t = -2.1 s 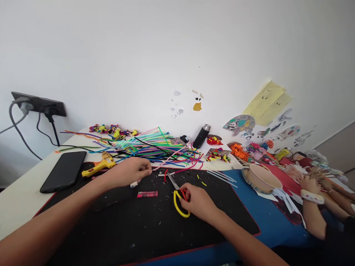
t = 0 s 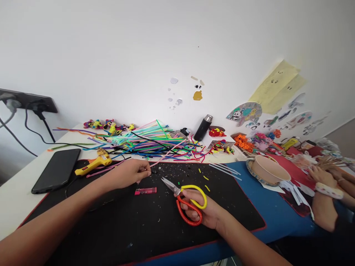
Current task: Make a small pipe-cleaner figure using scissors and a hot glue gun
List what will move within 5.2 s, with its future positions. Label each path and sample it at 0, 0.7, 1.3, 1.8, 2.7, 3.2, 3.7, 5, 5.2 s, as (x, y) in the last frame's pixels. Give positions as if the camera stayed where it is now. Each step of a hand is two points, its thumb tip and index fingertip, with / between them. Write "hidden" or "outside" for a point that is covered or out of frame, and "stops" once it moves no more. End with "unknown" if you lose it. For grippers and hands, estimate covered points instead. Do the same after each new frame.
scissors with red and yellow handles: (183, 198) (184, 198) (174, 191) (171, 190) (167, 188) (167, 188) (167, 188) (177, 192) (177, 192)
light pink pipe cleaner: (167, 154) (168, 154) (168, 152) (169, 152) (168, 152) (168, 153) (168, 153) (174, 148) (174, 148)
left hand: (152, 174)/(147, 177) (153, 174)/(147, 177) (159, 170)/(150, 174) (158, 167)/(150, 172) (154, 172)/(147, 174) (154, 173)/(147, 175) (154, 173)/(147, 175) (164, 171)/(162, 175) (164, 171)/(162, 174)
right hand: (183, 189)/(178, 198) (185, 186)/(174, 197) (171, 182)/(167, 190) (173, 179)/(163, 188) (162, 185)/(162, 188) (161, 186)/(161, 189) (161, 186)/(161, 189) (173, 193)/(170, 189) (174, 195)/(170, 189)

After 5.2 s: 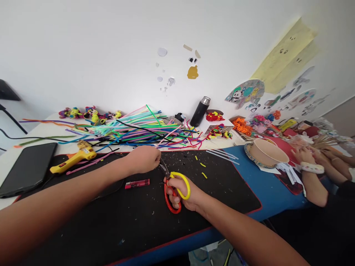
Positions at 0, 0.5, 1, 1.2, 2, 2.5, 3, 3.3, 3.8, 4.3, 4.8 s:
scissors with red and yellow handles: (171, 183) (171, 183) (187, 162) (197, 154) (201, 157) (200, 158) (193, 165) (193, 167) (192, 170) (190, 169) (190, 166)
light pink pipe cleaner: (167, 136) (167, 136) (168, 136) (172, 133) (170, 133) (173, 132) (168, 135) stops
left hand: (157, 161)/(155, 165) (155, 158)/(153, 161) (168, 163)/(165, 162) (172, 145)/(173, 147) (181, 145)/(181, 148) (178, 147)/(176, 149) (158, 159)/(159, 162) (158, 160)/(159, 162) (160, 155)/(159, 160) (151, 146)/(150, 153) (157, 163)/(158, 164)
right hand: (168, 187)/(164, 180) (166, 187)/(162, 182) (182, 159)/(179, 158) (193, 151)/(191, 151) (196, 153)/(194, 154) (194, 155)/(193, 156) (185, 163)/(186, 162) (184, 165)/(184, 164) (182, 168)/(182, 167) (182, 168)/(182, 167) (182, 164)/(183, 164)

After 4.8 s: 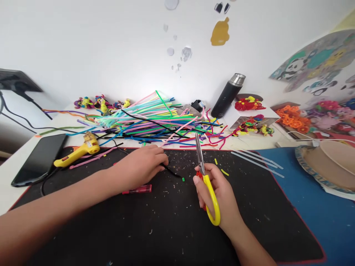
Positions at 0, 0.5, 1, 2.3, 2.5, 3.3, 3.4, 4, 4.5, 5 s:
scissors with red and yellow handles: (205, 177) (204, 177) (199, 176) (167, 203) stops
light pink pipe cleaner: (177, 132) (178, 132) (167, 140) (157, 143) (158, 140) (164, 140) (165, 140) (163, 141) (166, 141) (169, 139)
short black pipe cleaner: (169, 171) (171, 170) (131, 154) (116, 161) (117, 153) (122, 153) (105, 148) (108, 123) (119, 174) (117, 138)
left hand: (162, 165)/(164, 167) (168, 166)/(166, 170) (133, 156)/(139, 152) (120, 162)/(124, 169) (120, 156)/(127, 160) (117, 144)/(134, 150) (92, 127)/(129, 140) (122, 141)/(129, 151) (132, 165)/(116, 187) (122, 152)/(131, 152)
right hand: (193, 175)/(195, 172) (192, 175)/(196, 170) (188, 175)/(192, 172) (146, 167)/(151, 170) (138, 148)/(144, 154) (149, 148)/(153, 153) (150, 147)/(155, 153) (135, 160)/(141, 165) (149, 145)/(152, 149) (150, 145)/(153, 154)

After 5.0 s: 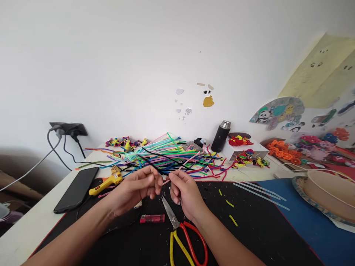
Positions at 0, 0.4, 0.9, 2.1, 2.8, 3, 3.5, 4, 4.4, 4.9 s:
light pink pipe cleaner: (181, 168) (179, 168) (176, 172) (176, 172) (177, 171) (177, 171) (177, 171) (176, 174) (176, 172) (177, 171)
short black pipe cleaner: (152, 166) (143, 172) (141, 166) (146, 169) (144, 165) (144, 165) (147, 167) (162, 169) (151, 160) (145, 174)
left hand: (156, 175)/(157, 177) (167, 179)/(162, 179) (160, 174)/(156, 177) (161, 183)/(161, 184) (163, 175)/(152, 182) (163, 176)/(152, 184) (163, 177)/(152, 185) (161, 183)/(154, 191) (162, 176)/(153, 181) (165, 179)/(159, 182)
right hand: (169, 172)/(169, 180) (163, 177)/(165, 184) (163, 178)/(162, 182) (162, 186)/(167, 189) (163, 178)/(165, 182) (162, 180)/(165, 182) (163, 180)/(165, 184) (159, 190)/(160, 193) (159, 184)/(161, 186) (165, 178)/(167, 181)

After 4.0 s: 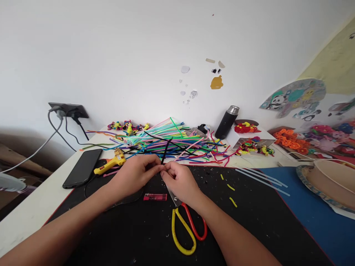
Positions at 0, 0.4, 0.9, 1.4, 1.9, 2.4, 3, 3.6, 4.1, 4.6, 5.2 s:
short black pipe cleaner: (165, 152) (153, 143) (148, 156) (152, 149) (155, 149) (146, 154) (160, 149) (151, 149) (157, 152) (155, 146) (149, 152)
left hand: (164, 165)/(157, 172) (165, 158)/(156, 163) (169, 162)/(162, 164) (166, 160)/(158, 168) (166, 163)/(159, 165) (169, 164)/(163, 165) (165, 164)/(158, 170) (167, 161)/(160, 166) (164, 164)/(157, 171) (166, 162)/(158, 167) (168, 162)/(159, 167)
right hand: (162, 172)/(162, 174) (162, 166)/(164, 168) (168, 161)/(170, 164) (166, 166)/(169, 169) (164, 166)/(166, 169) (166, 163)/(169, 166) (163, 172)/(165, 174) (165, 163)/(168, 167) (166, 174)/(167, 175) (165, 167)/(166, 169) (168, 164)/(171, 167)

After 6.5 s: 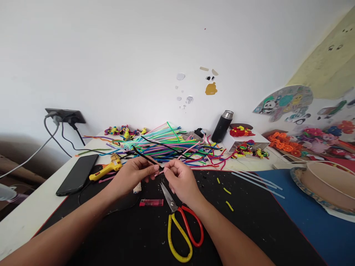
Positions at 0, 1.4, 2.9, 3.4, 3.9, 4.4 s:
short black pipe cleaner: (145, 157) (145, 158) (151, 168) (152, 170) stops
left hand: (163, 167)/(156, 172) (163, 165)/(157, 165) (150, 171)/(151, 175) (152, 172)/(152, 177) stops

